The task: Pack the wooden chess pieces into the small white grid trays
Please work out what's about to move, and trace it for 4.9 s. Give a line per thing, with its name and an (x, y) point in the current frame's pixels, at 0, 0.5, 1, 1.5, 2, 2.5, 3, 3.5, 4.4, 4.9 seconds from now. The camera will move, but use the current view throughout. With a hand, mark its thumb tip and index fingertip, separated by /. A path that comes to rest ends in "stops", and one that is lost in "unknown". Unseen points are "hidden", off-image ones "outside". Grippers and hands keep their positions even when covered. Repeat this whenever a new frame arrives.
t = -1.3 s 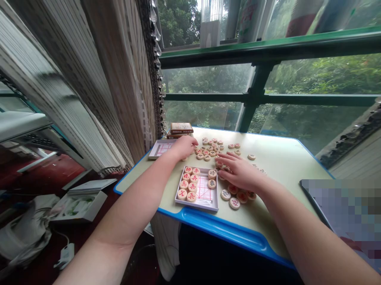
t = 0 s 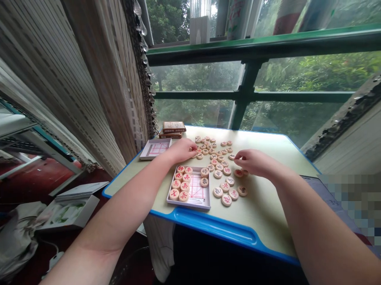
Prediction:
left hand: (197, 152)/(197, 152) (196, 147)/(192, 148) (184, 144)/(190, 145) (199, 155)/(201, 151) (201, 158)/(204, 156) (202, 158)/(202, 155) (202, 157)/(205, 154) (206, 169)/(204, 167) (205, 163)/(204, 164) (201, 165)/(198, 167)
right hand: (237, 161)/(234, 162) (223, 168)/(219, 164) (218, 166)/(213, 164) (216, 166)/(208, 161) (220, 162)/(213, 161) (248, 157)/(241, 154) (251, 156)/(244, 149) (243, 152)/(234, 147) (223, 154)/(220, 154) (226, 154)/(224, 153)

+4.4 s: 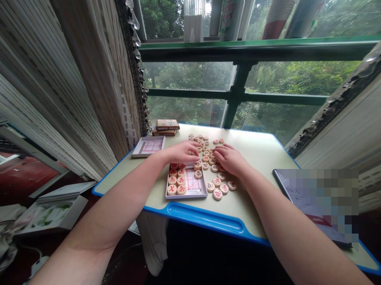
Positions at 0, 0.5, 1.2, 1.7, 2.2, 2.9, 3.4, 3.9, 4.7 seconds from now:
left hand: (197, 159)/(197, 161) (193, 162)/(190, 164) (194, 160)/(194, 161) (198, 167)/(201, 164) (200, 167)/(199, 163) (197, 148)/(195, 148) (196, 149)/(197, 149) (198, 147)/(196, 151) (198, 145)/(197, 148)
right hand: (215, 151)/(212, 152) (217, 152)/(216, 150) (217, 151)/(215, 151) (218, 152)/(215, 151) (223, 152)/(217, 151) (216, 151)/(214, 150) (202, 181)/(201, 185) (200, 182)/(198, 187) (194, 183)/(197, 183)

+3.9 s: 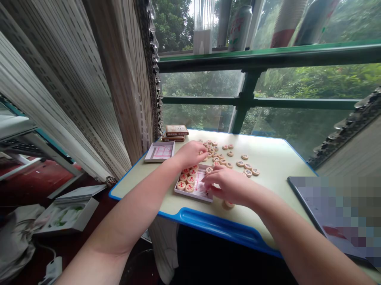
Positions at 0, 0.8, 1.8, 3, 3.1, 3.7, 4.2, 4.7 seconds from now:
left hand: (209, 153)/(207, 157) (210, 151)/(208, 154) (201, 148)/(196, 152) (204, 153)/(206, 153) (205, 155)/(207, 155) (207, 157)/(206, 156) (206, 154)/(203, 155) (206, 160)/(208, 158)
right hand: (212, 188)/(210, 193) (206, 190)/(209, 189) (209, 180)/(211, 179) (211, 178)/(211, 179) (211, 177)/(211, 178) (218, 163)/(217, 165) (213, 168)/(207, 167) (213, 168)/(208, 168)

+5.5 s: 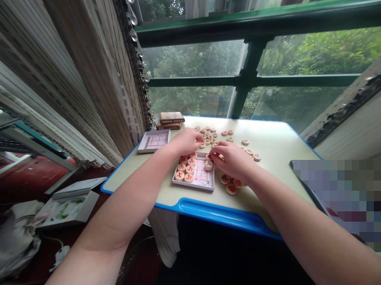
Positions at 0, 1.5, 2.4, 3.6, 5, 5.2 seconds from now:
round wooden chess piece, black character: hidden (201, 140) (203, 177) (205, 173) (208, 173) (209, 173)
left hand: (199, 144)/(203, 144) (203, 147)/(208, 142) (202, 177)/(203, 171) (202, 172)/(199, 171) (209, 178)/(195, 175) (210, 179)/(195, 175)
right hand: (213, 154)/(210, 156) (228, 141)/(224, 143) (225, 144)/(220, 146) (224, 144)/(220, 148) (230, 159)/(228, 159) (230, 165)/(229, 162)

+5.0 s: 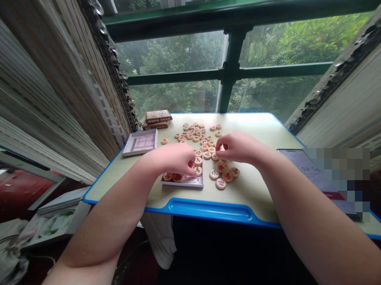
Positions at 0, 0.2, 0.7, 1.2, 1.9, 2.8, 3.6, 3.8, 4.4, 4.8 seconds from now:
pale round chess piece, black character: (214, 174) (214, 174) (214, 174) (214, 174) (211, 167) (210, 166) (211, 167) (205, 162) (197, 169) (198, 169)
left hand: (198, 175)/(184, 173) (198, 176)/(184, 173) (199, 175)/(184, 172) (198, 163)/(187, 164) (197, 146)/(188, 151) (198, 145)/(189, 149) (198, 147)/(188, 150) (197, 147)/(188, 150) stops
right hand: (218, 154)/(217, 154) (218, 160)/(218, 156) (217, 159)/(219, 158) (217, 160)/(218, 155) (211, 171)/(207, 157) (209, 169)/(210, 158) (215, 169)/(213, 165) (209, 166)/(205, 161) (201, 174)/(197, 177) (199, 174)/(196, 176)

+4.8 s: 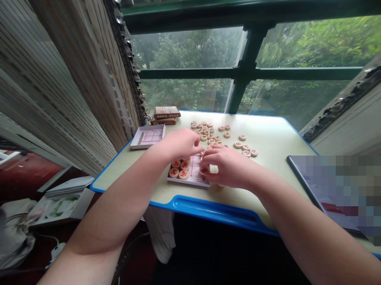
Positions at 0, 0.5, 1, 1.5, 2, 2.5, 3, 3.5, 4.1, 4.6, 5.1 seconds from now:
round wooden chess piece, dark character: hidden hidden (214, 159) (217, 159) (206, 177) (206, 177) (206, 178) (205, 179) (201, 178) stops
left hand: (205, 149)/(194, 151) (202, 148)/(195, 150) (195, 145)/(198, 148) (196, 146)/(197, 148) (195, 146)/(196, 150) (197, 147)/(196, 150) (201, 162)/(205, 154) (202, 171)/(207, 158) (201, 170)/(206, 159) stops
right hand: (206, 174)/(203, 175) (208, 163)/(204, 164) (219, 156)/(214, 153) (216, 159)/(215, 156) (213, 181)/(200, 180) (211, 182)/(203, 185) (211, 181)/(204, 180) (214, 177)/(203, 184) (214, 175)/(206, 183) (218, 160)/(211, 162) (217, 161)/(212, 163)

